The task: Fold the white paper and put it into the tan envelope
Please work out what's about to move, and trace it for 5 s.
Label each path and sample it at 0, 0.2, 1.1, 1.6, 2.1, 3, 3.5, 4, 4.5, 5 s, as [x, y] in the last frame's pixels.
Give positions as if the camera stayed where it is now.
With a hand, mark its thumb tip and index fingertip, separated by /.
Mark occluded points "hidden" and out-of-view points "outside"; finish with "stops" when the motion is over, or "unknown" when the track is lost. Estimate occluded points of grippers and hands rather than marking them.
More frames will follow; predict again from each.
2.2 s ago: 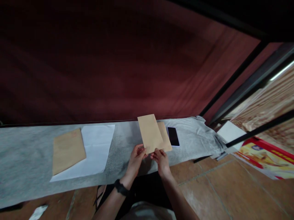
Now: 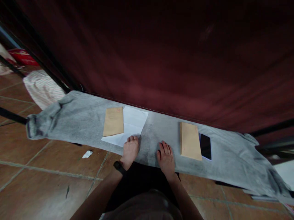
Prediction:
white sheet of paper: [129, 126] [134, 131] [154, 134] [155, 134] [154, 134] [155, 136] [155, 136] [156, 131] [177, 135] [156, 138]
left hand: [135, 142]/[137, 140] [145, 146]/[148, 143] [157, 141]/[159, 132] [152, 131]/[150, 123] [153, 124]/[150, 117] [141, 145]/[139, 137] [146, 135]/[146, 134] [138, 129]/[139, 127] [142, 126]/[139, 115] unknown
right hand: [159, 152]/[159, 144] [163, 148]/[161, 143] [160, 137]/[160, 131] [163, 131]/[165, 126] [166, 123]/[168, 119] [163, 156]/[168, 147] [164, 158]/[167, 149] [173, 150]/[167, 144] [198, 131]/[191, 127] [185, 121]/[180, 120]

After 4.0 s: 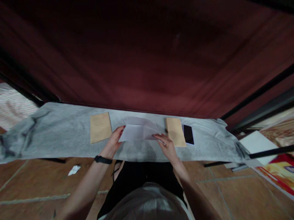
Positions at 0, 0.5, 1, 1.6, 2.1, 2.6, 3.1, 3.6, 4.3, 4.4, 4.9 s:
white sheet of paper: [142, 128] [157, 125] [142, 132] [140, 129] [143, 132] stops
left hand: [126, 129]/[127, 128] [128, 126]/[125, 116] unknown
right hand: [159, 141]/[153, 137] [170, 118]/[167, 117] [163, 114]/[160, 114] [155, 120]/[157, 114] [148, 145]/[146, 138] [147, 146]/[147, 139] [147, 131]/[147, 126] [150, 122]/[153, 118] [150, 149]/[150, 140] [150, 151]/[151, 142] [150, 157]/[151, 144]

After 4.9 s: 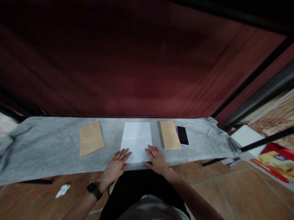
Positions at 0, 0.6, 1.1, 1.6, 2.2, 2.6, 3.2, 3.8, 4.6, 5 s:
white sheet of paper: [136, 140] [137, 144] [138, 145] [138, 146] [137, 139] [138, 136] stops
left hand: [126, 163]/[131, 154] [119, 168]/[129, 158] [118, 160]/[128, 156] [122, 162]/[132, 157] [125, 150]/[126, 150] [126, 141]/[126, 142] [126, 139]/[125, 136] [127, 139]/[127, 136] [137, 136]/[136, 131] [136, 136]/[135, 130]
right hand: [146, 164]/[146, 150] [158, 161]/[148, 157] [156, 162]/[147, 154] [155, 163]/[145, 156] [151, 150]/[149, 148] [152, 141]/[151, 143] [152, 139]/[152, 136] [137, 141]/[137, 134] [143, 138]/[143, 132] [141, 134]/[142, 129]

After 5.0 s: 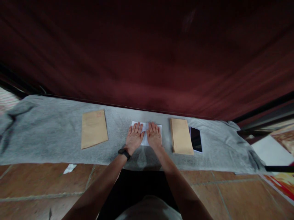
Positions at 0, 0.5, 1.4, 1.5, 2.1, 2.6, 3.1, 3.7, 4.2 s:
white sheet of paper: [146, 134] [146, 134] [145, 134] [145, 134] [145, 135] [144, 136] [141, 146] [145, 149] [144, 147]
left hand: [143, 133]/[142, 125] [141, 131]/[137, 124] [138, 134]/[135, 125] [138, 134]/[135, 125] [133, 141]/[130, 133] [132, 142]/[132, 140] [144, 161]/[143, 158] [155, 147]/[157, 143] [139, 142]/[140, 134]
right hand: [149, 131]/[151, 125] [153, 132]/[156, 125] [150, 134]/[153, 127] [146, 137]/[148, 129] [155, 147]/[159, 138] [156, 148]/[158, 138] [150, 157]/[142, 151] [156, 162]/[145, 157] [156, 164]/[147, 156]

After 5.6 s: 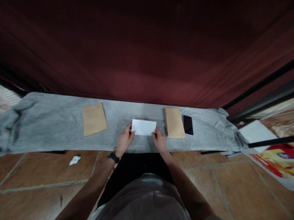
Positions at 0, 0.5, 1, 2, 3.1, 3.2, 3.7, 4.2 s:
white sheet of paper: [144, 127] [144, 127] [144, 127] [143, 128] [145, 127] [142, 129] [145, 119] [141, 128]
left hand: [134, 132]/[132, 125] [135, 131]/[134, 125] [135, 131]/[136, 127] [138, 135]/[143, 130] [131, 126]/[131, 123] [129, 126]/[131, 127] [134, 126]/[137, 125] [134, 127]/[130, 119]
right hand: [154, 134]/[154, 128] [153, 133]/[155, 125] [153, 132]/[154, 126] [146, 133]/[146, 127] [153, 136]/[146, 134] [150, 140]/[142, 138] [156, 124]/[156, 120] [159, 132]/[161, 126]

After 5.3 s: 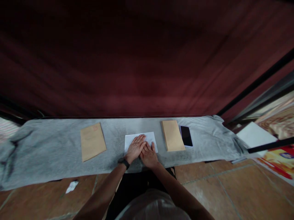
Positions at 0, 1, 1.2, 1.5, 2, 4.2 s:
left hand: [144, 144]/[146, 138] [138, 158]/[142, 152] [138, 158]/[141, 150] [137, 155]/[138, 146] [139, 147]/[139, 138] unknown
right hand: [140, 153]/[139, 146] [138, 148]/[137, 143] [138, 144]/[137, 138] [145, 142]/[146, 135] [147, 142]/[148, 136] [143, 155]/[141, 147]

